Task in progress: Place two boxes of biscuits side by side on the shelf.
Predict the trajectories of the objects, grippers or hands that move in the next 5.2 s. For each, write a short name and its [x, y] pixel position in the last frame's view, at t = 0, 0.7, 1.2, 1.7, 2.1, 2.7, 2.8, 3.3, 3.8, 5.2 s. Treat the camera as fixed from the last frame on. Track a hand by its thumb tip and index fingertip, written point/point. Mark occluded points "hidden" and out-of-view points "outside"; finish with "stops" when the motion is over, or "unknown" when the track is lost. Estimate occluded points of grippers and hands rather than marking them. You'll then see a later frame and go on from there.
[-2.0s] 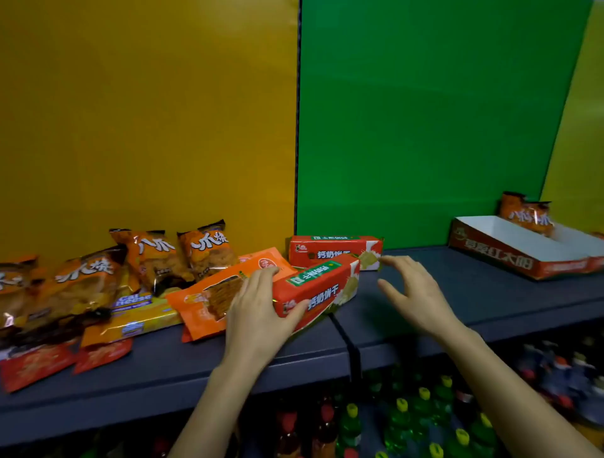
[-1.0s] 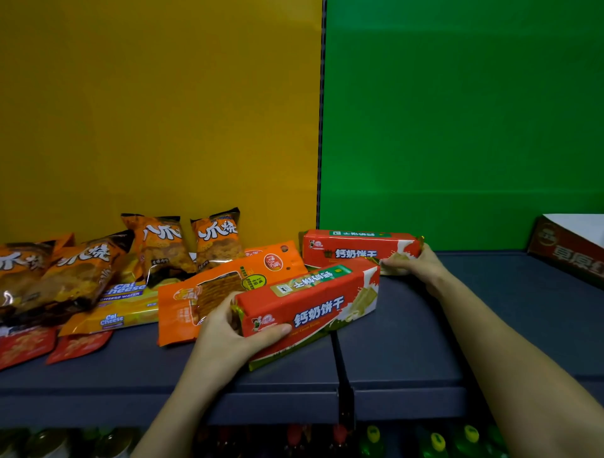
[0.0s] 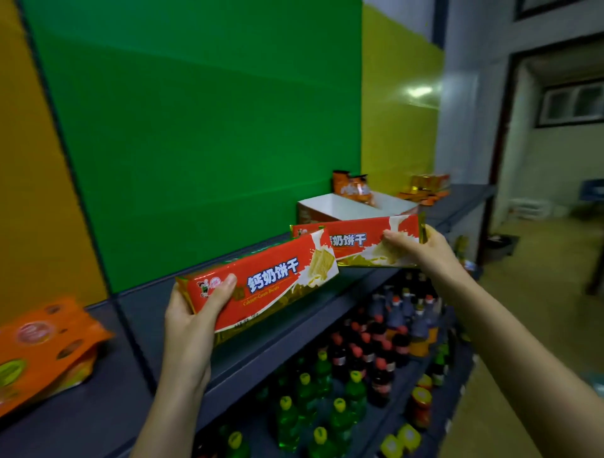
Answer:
red biscuit box: [262, 281] [497, 231] [505, 204] [512, 187] [515, 175] [485, 169] [482, 169] [474, 168] stops
red biscuit box: [359, 242] outside [586, 195] [576, 175] [567, 161] [517, 156] [512, 156] [491, 170] [475, 175] [482, 171]
left hand: [231, 278]/[218, 268] [480, 222]/[464, 215] [496, 196]/[482, 193] [506, 181]/[495, 179] [505, 173]/[497, 171] [478, 167]/[461, 166] [473, 168]/[458, 166] [457, 180]/[452, 174] [453, 171]/[445, 174] [474, 177]/[465, 185]
right hand: [382, 230]/[387, 227] outside outside [592, 171]/[601, 171] [577, 159]/[581, 158] [523, 156]/[519, 158] [520, 156]/[510, 158] [502, 168]/[482, 171] [478, 173]/[464, 173] [475, 176]/[469, 174]

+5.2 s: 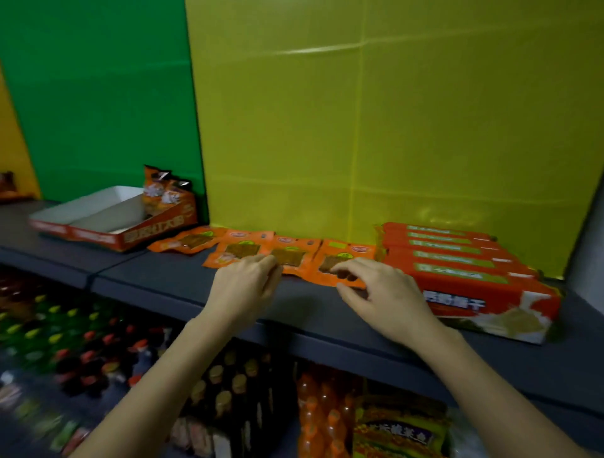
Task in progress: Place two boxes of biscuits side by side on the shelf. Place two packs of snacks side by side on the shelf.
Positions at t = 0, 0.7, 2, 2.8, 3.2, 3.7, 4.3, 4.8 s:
left hand: [282, 268]/[270, 278] outside outside outside outside outside outside outside
right hand: [336, 278]/[328, 263] outside outside outside outside outside outside outside

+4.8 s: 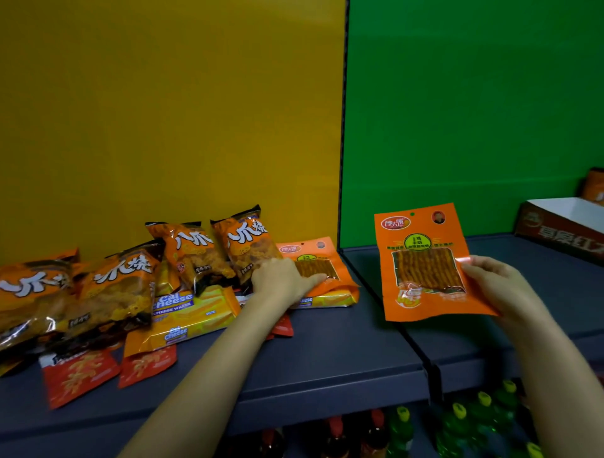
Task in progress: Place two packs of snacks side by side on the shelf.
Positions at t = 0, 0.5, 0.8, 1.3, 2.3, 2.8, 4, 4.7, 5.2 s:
flat orange snack pack: [429, 263] [435, 273] [440, 279] [505, 299] outside outside outside outside outside
flat orange snack pack: [316, 267] [326, 267] [335, 269] [372, 273] outside outside outside outside outside
left hand: [325, 271]/[285, 280] [326, 277]/[293, 271] [326, 269]/[298, 260] [354, 276]/[360, 275] outside outside outside outside outside
right hand: [462, 264]/[452, 261] [468, 271]/[459, 270] [475, 277]/[466, 275] [552, 303]/[540, 298] outside outside outside outside outside

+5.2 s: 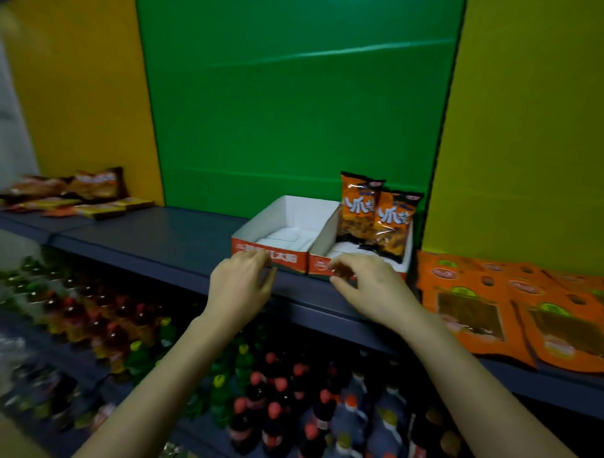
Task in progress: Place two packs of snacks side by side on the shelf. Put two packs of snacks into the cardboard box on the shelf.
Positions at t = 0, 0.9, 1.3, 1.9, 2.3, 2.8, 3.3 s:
orange and black snack bag: [85, 185] [85, 185] [85, 185] [85, 185] [85, 185] [85, 182] [78, 169]
orange and black snack bag: [108, 183] [108, 183] [108, 183] [108, 183] [107, 184] [115, 186] [122, 173]
left hand: [269, 273]/[261, 276] [30, 241]/[26, 243] [27, 211]/[25, 212] [43, 189]/[42, 189] [65, 184]/[62, 183] [84, 183]/[79, 181] [79, 174]/[81, 169]
right hand: [329, 273]/[325, 263] [70, 240]/[76, 235] [66, 208]/[71, 206] [78, 187]/[85, 186] [90, 184]/[105, 182] [88, 187]/[105, 187] [92, 171]/[109, 172]

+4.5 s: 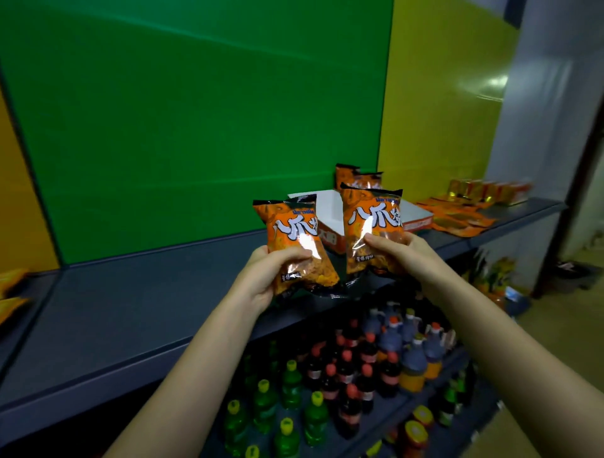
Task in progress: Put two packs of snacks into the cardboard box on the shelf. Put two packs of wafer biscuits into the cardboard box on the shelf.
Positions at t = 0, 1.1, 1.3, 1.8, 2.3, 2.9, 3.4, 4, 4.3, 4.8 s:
orange and black snack bag: [296, 245] [382, 174] [376, 175] [367, 190] [365, 196] [362, 188] stops
orange and black snack bag: [373, 231] [433, 169] [430, 164] [404, 178] [394, 193] [387, 188] stops
left hand: [312, 253]/[306, 245] [391, 182]/[386, 173] [390, 185]/[378, 176] [378, 200]/[357, 185] [371, 194]/[354, 188] [360, 187]/[349, 182] [305, 226]/[292, 232] [118, 379]/[85, 410] outside outside
right hand: [363, 235]/[370, 234] [426, 171]/[433, 170] [421, 168]/[421, 168] [396, 185]/[388, 179] [385, 201]/[384, 185] [393, 173]/[391, 158] [338, 215]/[325, 210] [175, 322]/[159, 313] [62, 324]/[69, 319] outside/[12, 303]

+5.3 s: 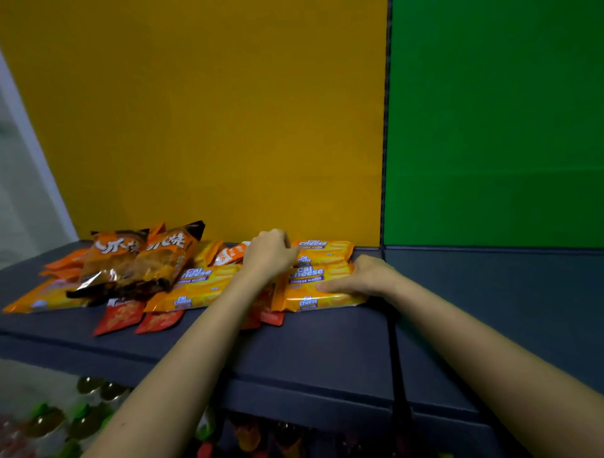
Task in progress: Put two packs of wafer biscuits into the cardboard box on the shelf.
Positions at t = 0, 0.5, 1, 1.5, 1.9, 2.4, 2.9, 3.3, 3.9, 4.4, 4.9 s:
yellow cheese wafer pack: [319, 287] [348, 280] [401, 266] [410, 265] [597, 283] hidden hidden outside outside outside outside
yellow cheese wafer pack: [321, 251] [323, 250] [336, 259] [338, 244] [413, 234] outside outside outside outside outside outside
left hand: [296, 243]/[286, 246] [319, 245]/[294, 252] [333, 253]/[304, 235] [335, 251]/[334, 242] [412, 232]/[408, 222] outside outside outside outside outside outside
right hand: [314, 283]/[343, 270] [352, 275]/[357, 275] [408, 263]/[405, 266] [421, 259]/[418, 260] outside unknown

